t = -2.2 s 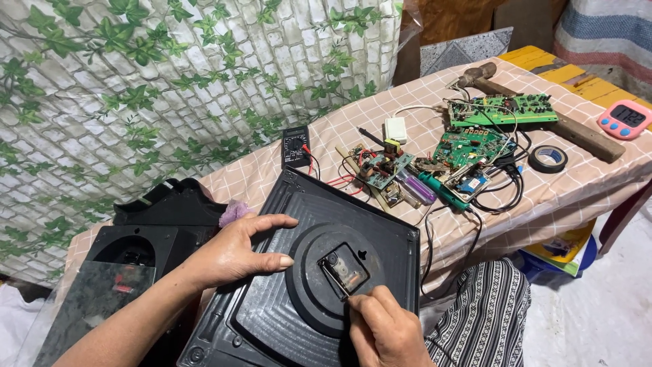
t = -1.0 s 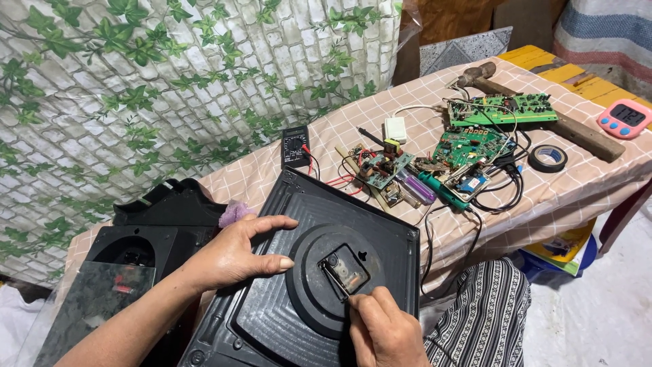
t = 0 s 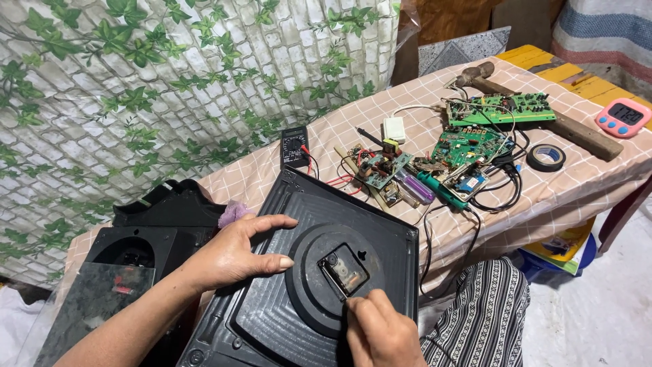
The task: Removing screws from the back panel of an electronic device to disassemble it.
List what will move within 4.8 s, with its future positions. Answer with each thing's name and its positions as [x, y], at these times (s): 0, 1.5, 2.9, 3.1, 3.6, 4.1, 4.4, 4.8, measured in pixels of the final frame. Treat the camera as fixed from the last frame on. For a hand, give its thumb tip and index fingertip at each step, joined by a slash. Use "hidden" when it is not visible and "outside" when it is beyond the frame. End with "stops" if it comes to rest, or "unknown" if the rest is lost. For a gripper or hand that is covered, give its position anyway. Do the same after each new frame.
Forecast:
square black plastic wall clock: [323, 280] [323, 281] [324, 282] [324, 282] [324, 280] [325, 280] [324, 277] [274, 233]
yellow-handled screwdriver: [344, 296] [361, 298] [366, 305] [364, 304] [355, 301] [355, 302] [411, 321] [453, 321]
left hand: [290, 265]/[296, 225] [288, 266]/[295, 226] [290, 266]/[296, 226] [290, 265]/[296, 225] [291, 264]/[297, 224] [292, 266]/[297, 225] [290, 263]/[295, 220] [216, 209]/[221, 171]
right hand: [352, 313]/[349, 307] [356, 306]/[359, 303] [368, 308]/[370, 307] [362, 305]/[366, 311] [364, 307]/[361, 318] [359, 311]/[368, 317] [405, 328]/[406, 326] [451, 334]/[451, 325]

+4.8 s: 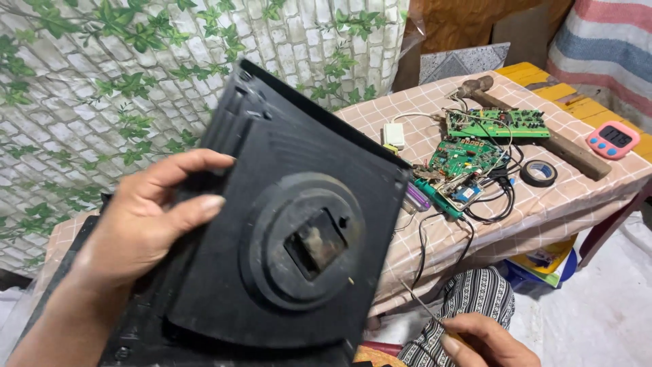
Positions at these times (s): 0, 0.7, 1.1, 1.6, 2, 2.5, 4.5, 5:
square black plastic wall clock: [277, 232] [253, 225] [252, 227] [242, 221] [261, 216] [310, 231] [367, 194] [373, 194]
yellow-handled screwdriver: [444, 327] [433, 310] [388, 295] [357, 277] [373, 250] [416, 256] hidden hidden
left hand: [220, 204]/[227, 166] [211, 202]/[238, 175] [213, 225]/[245, 180] [195, 220]/[223, 181] [166, 217]/[182, 185] [246, 184]/[260, 156] [252, 184]/[299, 166] [271, 195]/[301, 186]
right hand: [442, 340]/[443, 331] [438, 335]/[437, 315] [395, 309]/[397, 283] [360, 263]/[362, 234] [353, 248]/[355, 244] [397, 254]/[393, 244] unknown

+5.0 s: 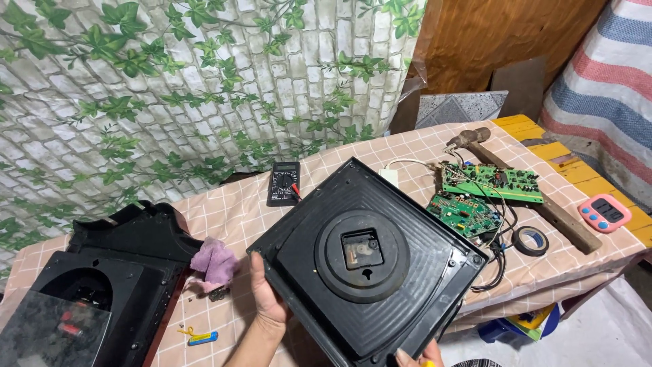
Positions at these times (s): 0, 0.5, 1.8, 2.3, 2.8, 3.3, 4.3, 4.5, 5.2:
square black plastic wall clock: [364, 260] [364, 272] [362, 287] [360, 284] [359, 288] [358, 291] [359, 289] [359, 286] [357, 280]
left hand: [256, 255]/[289, 243] [260, 249]/[292, 244] [260, 248]/[297, 246] [258, 248]/[295, 247] [249, 252]/[286, 244] [252, 249]/[288, 243] [258, 247]/[294, 245] [259, 245]/[294, 243] [321, 270]/[302, 235]

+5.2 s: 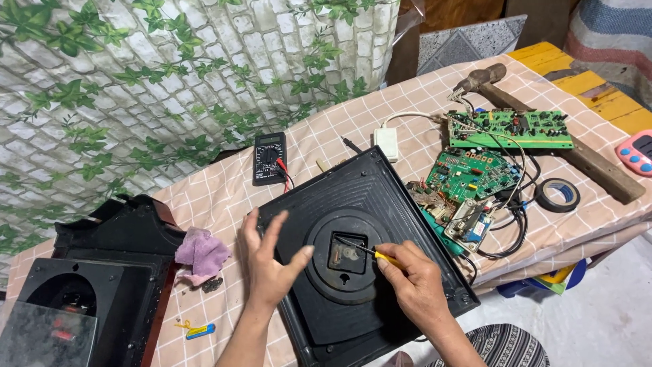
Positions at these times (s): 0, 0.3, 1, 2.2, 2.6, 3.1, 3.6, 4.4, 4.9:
left hand: [309, 252]/[285, 215] [331, 280]/[311, 225] [332, 289]/[312, 224] [332, 288]/[312, 223] [332, 288]/[311, 224] [332, 289]/[311, 223] [332, 289]/[311, 224] [342, 297]/[325, 220] [343, 297]/[326, 220]

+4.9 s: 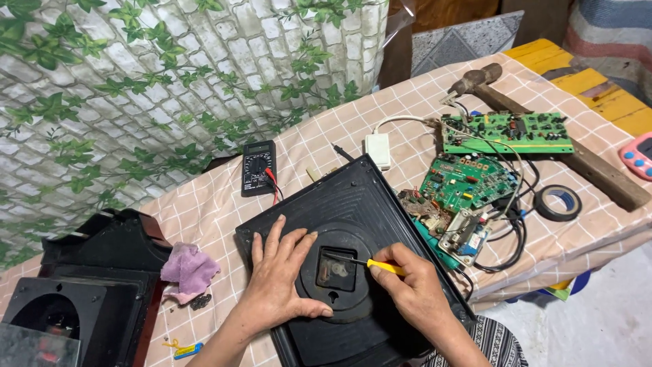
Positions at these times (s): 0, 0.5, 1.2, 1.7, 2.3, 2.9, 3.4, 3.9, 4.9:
yellow-handled screwdriver: [372, 264] [371, 257] [370, 257] [371, 258] [370, 259] [374, 262] [395, 250] [385, 255] [368, 264]
left hand: [333, 317]/[314, 235] [333, 312]/[314, 236] [333, 314]/[314, 236] [333, 316]/[314, 236] [333, 317]/[314, 236] [333, 318]/[315, 236] [301, 307]/[326, 254] [298, 299]/[319, 258] [304, 304]/[312, 248]
right hand: [375, 268]/[375, 270] [374, 260]/[374, 264] [373, 261]/[374, 265] [374, 262]/[373, 264] [374, 263]/[373, 266] [377, 266]/[379, 269] [403, 254]/[402, 252] [391, 258]/[393, 261] [372, 267]/[374, 273]

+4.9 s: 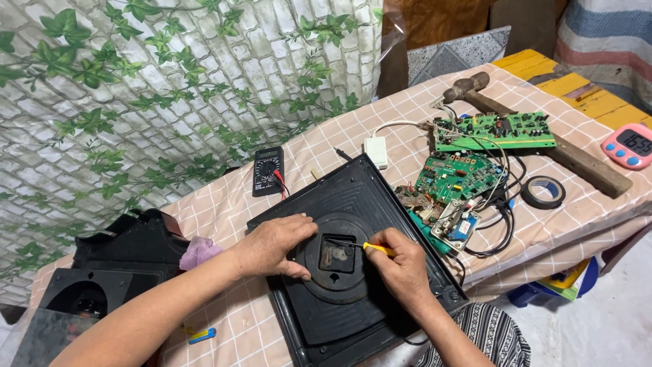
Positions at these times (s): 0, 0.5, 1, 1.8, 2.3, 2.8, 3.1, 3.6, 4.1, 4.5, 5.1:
left hand: [310, 282]/[316, 232] [312, 280]/[323, 226] [312, 280]/[322, 226] [313, 280]/[323, 227] [313, 280]/[324, 228] [313, 277]/[327, 231] [316, 278]/[329, 239] [315, 276]/[324, 245] [316, 277]/[322, 245] [316, 278]/[325, 245] [315, 277]/[320, 247]
right hand: [371, 248]/[373, 253] [369, 249]/[370, 249] [370, 250]/[370, 248] [370, 250]/[370, 248] [368, 254]/[371, 244] stops

